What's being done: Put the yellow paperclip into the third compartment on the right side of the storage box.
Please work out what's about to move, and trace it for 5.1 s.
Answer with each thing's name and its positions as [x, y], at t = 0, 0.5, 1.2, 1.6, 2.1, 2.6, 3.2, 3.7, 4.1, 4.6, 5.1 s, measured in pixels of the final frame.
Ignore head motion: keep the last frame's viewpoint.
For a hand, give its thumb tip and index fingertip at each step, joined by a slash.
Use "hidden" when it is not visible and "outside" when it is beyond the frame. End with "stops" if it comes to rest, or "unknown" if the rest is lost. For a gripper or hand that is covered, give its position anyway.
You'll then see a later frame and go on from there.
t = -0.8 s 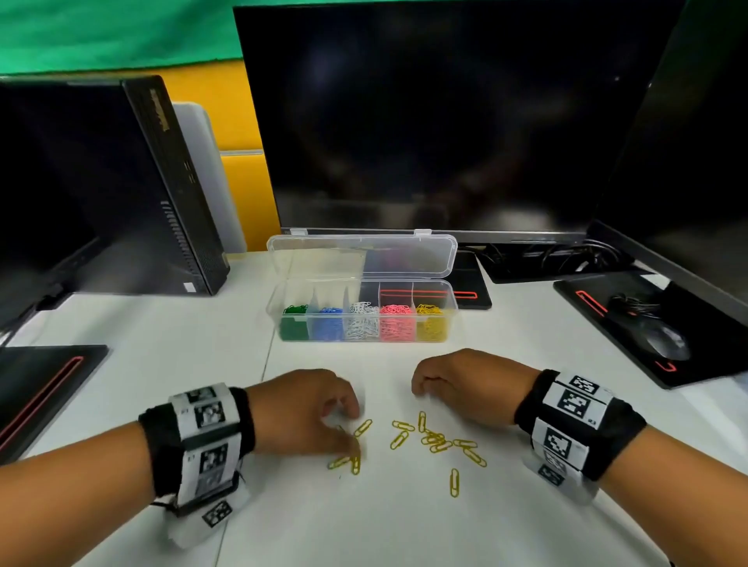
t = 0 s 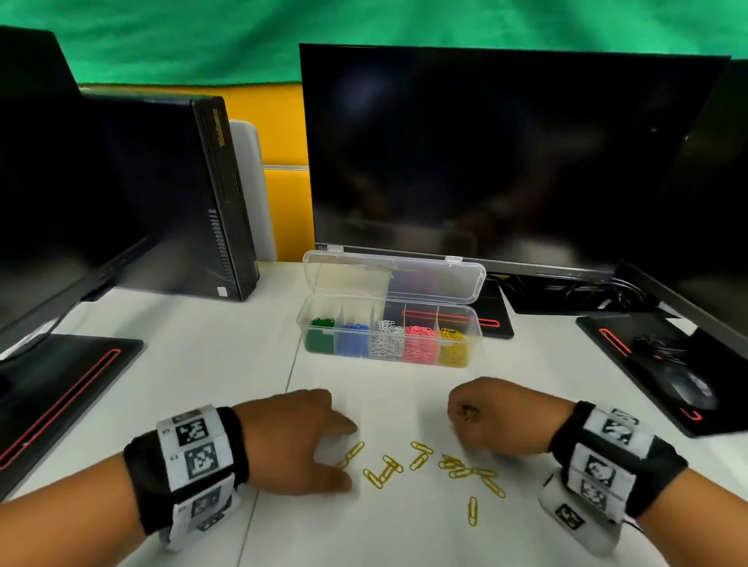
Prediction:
bunch of yellow paperclips: [455, 466] [455, 466] [455, 466] [455, 466] [455, 466] [455, 466] [455, 466] [455, 466] [455, 466] [449, 475] [526, 351]
left hand: [357, 478]/[364, 422] [343, 454]/[339, 458] [349, 442]/[353, 443] [343, 457]/[323, 458] [450, 315]/[447, 328] [404, 413]/[433, 407] [368, 456]/[375, 463] [337, 474]/[362, 459] [376, 470]/[375, 477] [351, 437]/[359, 438] [371, 463]/[355, 462]
right hand: [461, 431]/[467, 434] [475, 488]/[478, 500] [479, 318]/[476, 319] [462, 302]/[457, 316] [542, 469]/[525, 412] [491, 481]/[485, 450] [501, 451]/[473, 452] [499, 497]/[486, 493] [534, 432]/[517, 423] [453, 469]/[456, 465] [540, 356]/[521, 354]

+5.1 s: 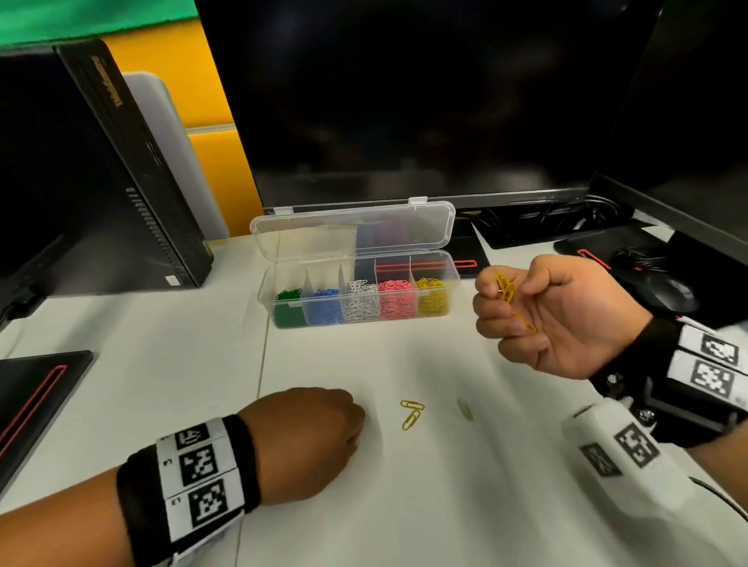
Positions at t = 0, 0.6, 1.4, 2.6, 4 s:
bunch of yellow paperclips: [506, 288] [476, 266] [449, 246] hidden hidden
left hand: [361, 432]/[345, 433] [393, 368]/[400, 382] [412, 298]/[411, 308] [291, 259]/[280, 250] [302, 314]/[300, 304]
right hand: [521, 290]/[500, 291] [444, 396]/[458, 393] [436, 257]/[442, 266] [419, 254]/[435, 259] [431, 301]/[429, 295]

